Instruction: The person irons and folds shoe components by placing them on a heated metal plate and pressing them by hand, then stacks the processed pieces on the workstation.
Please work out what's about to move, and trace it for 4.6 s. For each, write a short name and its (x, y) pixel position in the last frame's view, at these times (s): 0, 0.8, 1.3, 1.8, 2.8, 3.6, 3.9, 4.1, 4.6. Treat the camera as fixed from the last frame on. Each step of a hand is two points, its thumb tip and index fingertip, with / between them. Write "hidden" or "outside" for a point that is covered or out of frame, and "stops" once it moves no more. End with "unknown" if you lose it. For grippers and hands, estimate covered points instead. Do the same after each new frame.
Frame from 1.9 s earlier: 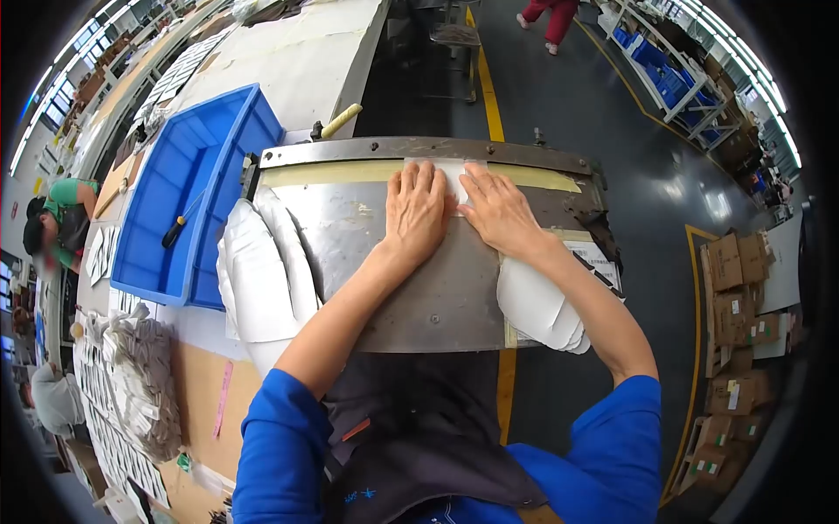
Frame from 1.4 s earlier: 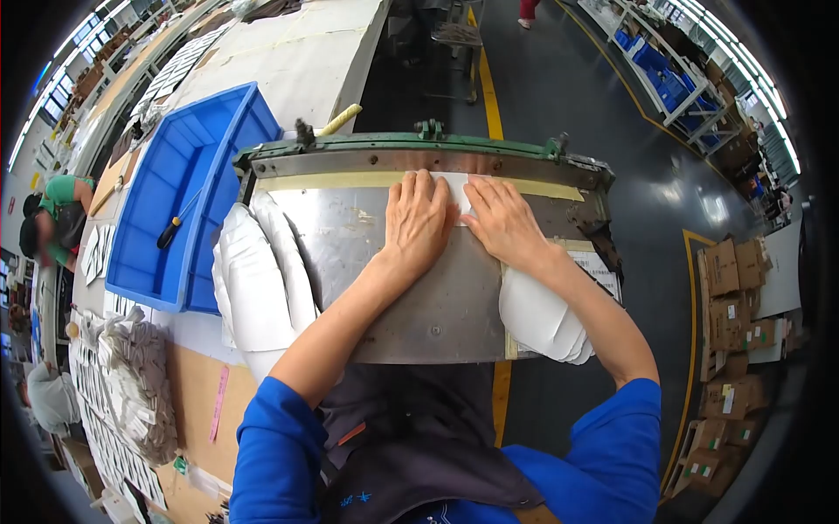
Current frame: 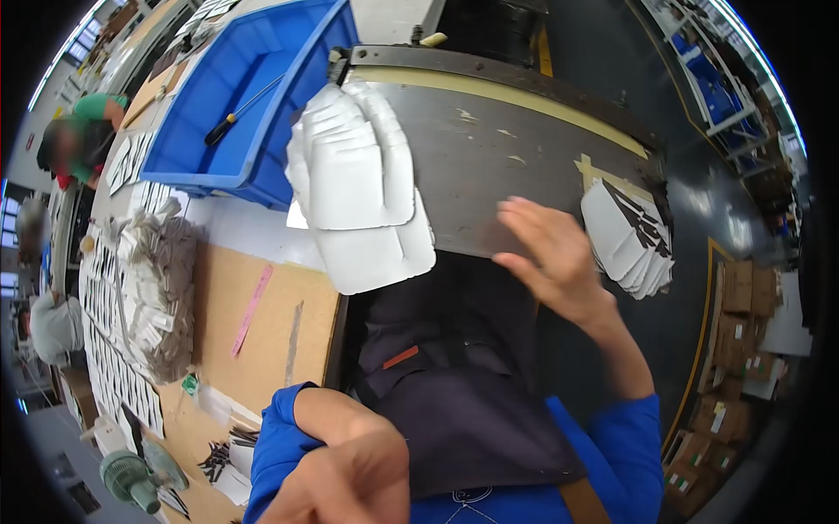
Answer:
white and brown shoe piece pair: (357, 187) (497, 15) (543, 125) (549, 115) stops
left hand: outside (388, 227)/(383, 193) (518, 149)/(523, 128) (553, 130)/(560, 113) (552, 128)/(562, 114) (545, 126)/(548, 110) (545, 124)/(548, 107) (544, 124)/(547, 108) (542, 135)/(548, 114)
right hand: (501, 260)/(509, 215) (546, 10)/(538, 13) (567, 159)/(569, 135) (566, 141)/(568, 118) (562, 137)/(565, 111) (561, 136)/(561, 114) stops

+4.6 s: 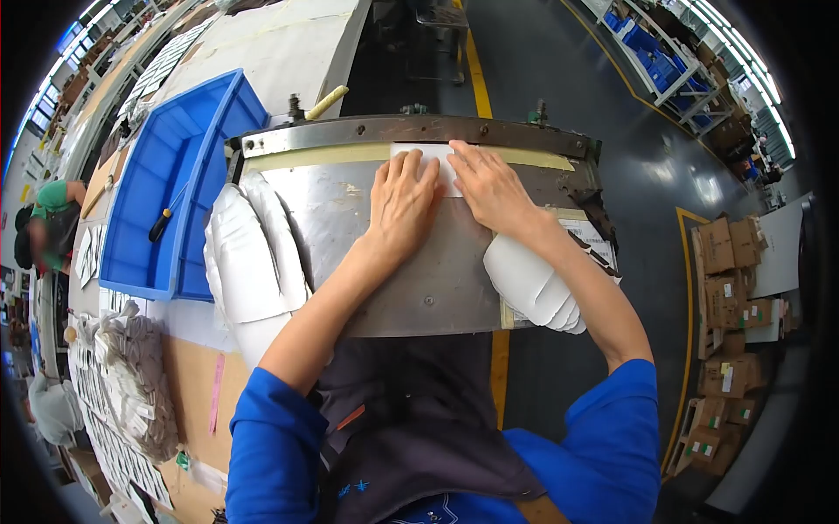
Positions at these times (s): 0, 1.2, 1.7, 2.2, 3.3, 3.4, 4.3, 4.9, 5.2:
white and brown shoe piece pair: (437, 165) (529, 282) stops
white and brown shoe piece pair: (252, 279) (249, 268) (241, 156) (442, 176) (453, 159) (455, 160) (447, 163) (446, 169) (434, 178)
left hand: (434, 187)/(436, 163) (244, 308)/(245, 295) (290, 313)/(270, 275) (366, 239)/(362, 211) (457, 169)/(469, 149) (457, 168)/(469, 148) (445, 177)/(445, 154) (445, 181)/(443, 155) (412, 247)/(409, 204)
right hand: (455, 187)/(455, 163) (311, 347)/(280, 297) (258, 154)/(265, 152) (467, 202)/(469, 172) (471, 183)/(473, 158) (471, 183)/(473, 157) (464, 181)/(467, 159) (466, 182)/(466, 162) (449, 208)/(449, 177)

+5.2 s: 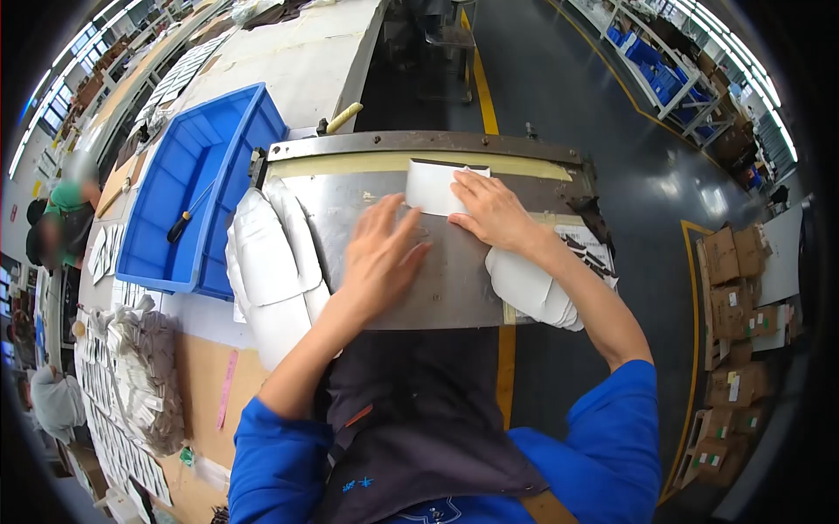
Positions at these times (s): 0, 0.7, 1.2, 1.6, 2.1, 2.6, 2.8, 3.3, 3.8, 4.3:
white and brown shoe piece pair: (442, 187) (533, 286) (528, 279) stops
white and brown shoe piece pair: (273, 266) (273, 266) (260, 256) (264, 183) (453, 172) stops
left hand: (422, 247)/(420, 208) (281, 297)/(281, 277) (267, 287)/(264, 278) (305, 297)/(286, 266) (303, 276)/(292, 256) (470, 189)/(476, 168) (466, 188)/(472, 169) (462, 180)/(475, 161) (463, 185)/(473, 164) (458, 186)/(453, 165)
right hand: (455, 214)/(456, 186) (562, 282)/(553, 255) (289, 296)/(276, 267) (275, 181)/(283, 181) (465, 210)/(468, 177) (478, 199)/(482, 175) (475, 198)/(478, 169) stops

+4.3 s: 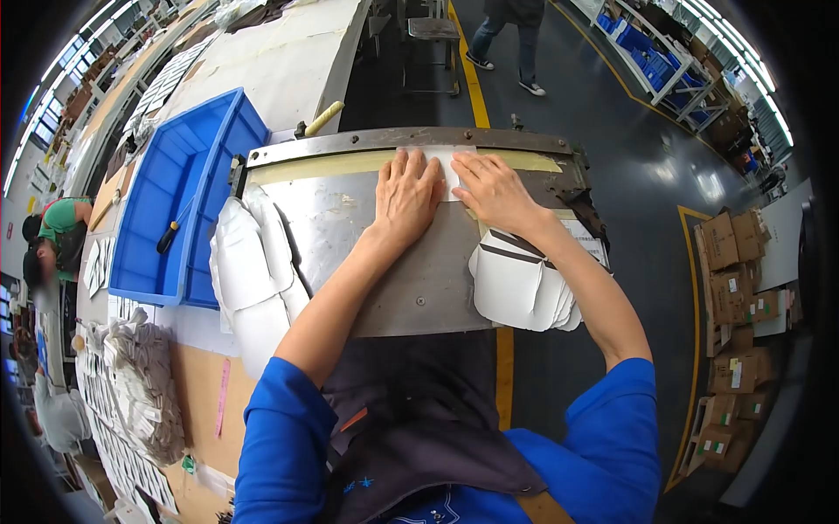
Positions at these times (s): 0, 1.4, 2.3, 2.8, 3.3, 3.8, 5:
white and brown shoe piece pair: (442, 170) (383, 252) (510, 271) stops
white and brown shoe piece pair: (252, 266) (252, 266) (252, 266) (245, 266) (347, 67) (443, 183) (450, 170)
left hand: (440, 184)/(434, 162) (266, 299)/(250, 269) (244, 297)/(241, 279) (257, 338)/(252, 326) (270, 290)/(260, 271) (434, 191)/(438, 171) (448, 175)/(456, 157)
right hand: (456, 193)/(457, 164) (404, 308)/(402, 257) (313, 324)/(298, 294) (278, 281)/(267, 266) (366, 80)/(371, 84) (460, 195)/(462, 176) (466, 186)/(463, 161)

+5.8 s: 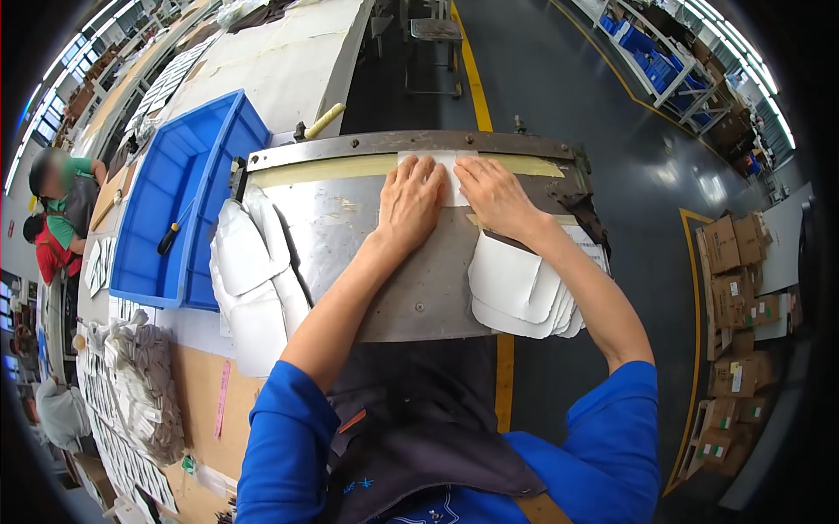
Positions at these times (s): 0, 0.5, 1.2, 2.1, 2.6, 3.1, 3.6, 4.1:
white and brown shoe piece pair: (444, 177) (445, 181) (372, 327) (513, 277) stops
white and brown shoe piece pair: (248, 257) (248, 257) (248, 257) (248, 257) (232, 236) (340, 55) (417, 198) (438, 170)
left hand: (436, 187)/(440, 168) (436, 192)/(441, 169) (259, 303)/(243, 277) (250, 318)/(250, 300) (273, 281)/(264, 257) (272, 277)/(263, 253) (346, 214)/(352, 197) (445, 188)/(450, 168)
right hand: (465, 190)/(458, 170) (465, 192)/(459, 174) (404, 348)/(394, 326) (288, 261)/(261, 254) (251, 248)/(251, 238) (386, 76)/(387, 74) (452, 213)/(451, 191) (459, 191)/(457, 171)

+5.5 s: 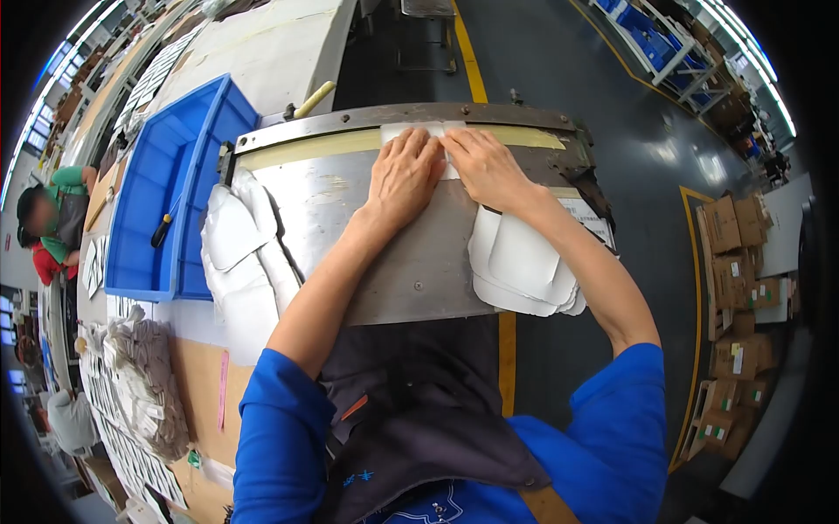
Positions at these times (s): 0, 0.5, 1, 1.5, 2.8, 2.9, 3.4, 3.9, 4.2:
white and brown shoe piece pair: (431, 147) (431, 150) (434, 154) (402, 193) (508, 258) stops
white and brown shoe piece pair: (235, 233) (235, 233) (235, 233) (235, 233) (226, 231) (228, 230) (294, 50) (410, 166) (429, 148)
left hand: (437, 163)/(437, 142) (434, 161)/(428, 137) (434, 164)/(422, 140) (362, 229)/(356, 195) (237, 294)/(231, 283) (238, 299)/(232, 288) (255, 265)/(243, 244) (383, 186)/(379, 170) (431, 162)/(437, 143)
right hand: (459, 163)/(448, 141) (454, 162)/(444, 141) (455, 162)/(447, 146) (419, 240)/(419, 196) (251, 249)/(241, 235) (255, 241)/(244, 230) (310, 41)/(316, 38) (447, 181)/(444, 153) (450, 175)/(447, 147)

